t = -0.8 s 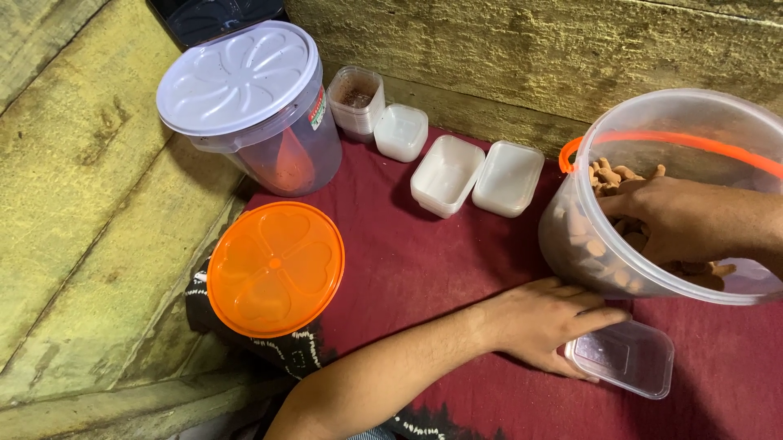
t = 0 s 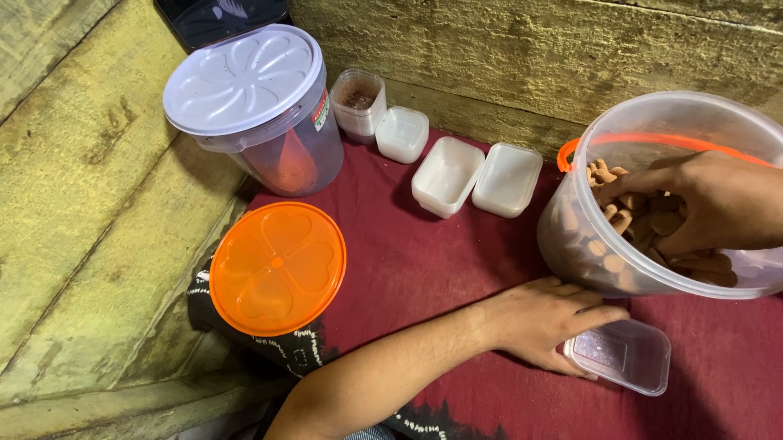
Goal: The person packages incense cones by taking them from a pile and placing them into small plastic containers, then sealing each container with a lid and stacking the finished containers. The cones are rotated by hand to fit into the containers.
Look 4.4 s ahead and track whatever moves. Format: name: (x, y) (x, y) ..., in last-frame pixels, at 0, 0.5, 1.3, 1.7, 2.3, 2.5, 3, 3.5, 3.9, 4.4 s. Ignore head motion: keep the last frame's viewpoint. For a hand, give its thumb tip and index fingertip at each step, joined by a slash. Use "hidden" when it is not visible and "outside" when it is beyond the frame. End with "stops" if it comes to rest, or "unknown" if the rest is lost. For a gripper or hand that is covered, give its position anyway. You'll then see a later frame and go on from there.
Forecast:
small clear rectangular plastic container: (618, 354) (620, 353) (609, 356) (605, 364) (561, 329) (556, 323) (543, 322) (542, 321) stops
handful of brown incense cones: (656, 218) (676, 205) (765, 400) (700, 387) (664, 378) (639, 364) (616, 357) (609, 354) stops
left hand: (588, 381)/(623, 315) (590, 381)/(624, 316) (579, 383)/(616, 317) (573, 391)/(609, 325) (539, 358)/(560, 289) (533, 355)/(552, 283) (522, 346)/(535, 280) (527, 330)/(531, 277) (528, 326)/(533, 276) (524, 322)/(528, 276)
right hand: (667, 250)/(593, 202) (666, 244)/(627, 180) (743, 429)/(703, 381) (688, 417)/(660, 345) (649, 407)/(637, 346) (628, 392)/(625, 334) (621, 374)/(618, 343) (613, 364)/(617, 338) (606, 368)/(616, 341) (607, 375)/(625, 352)

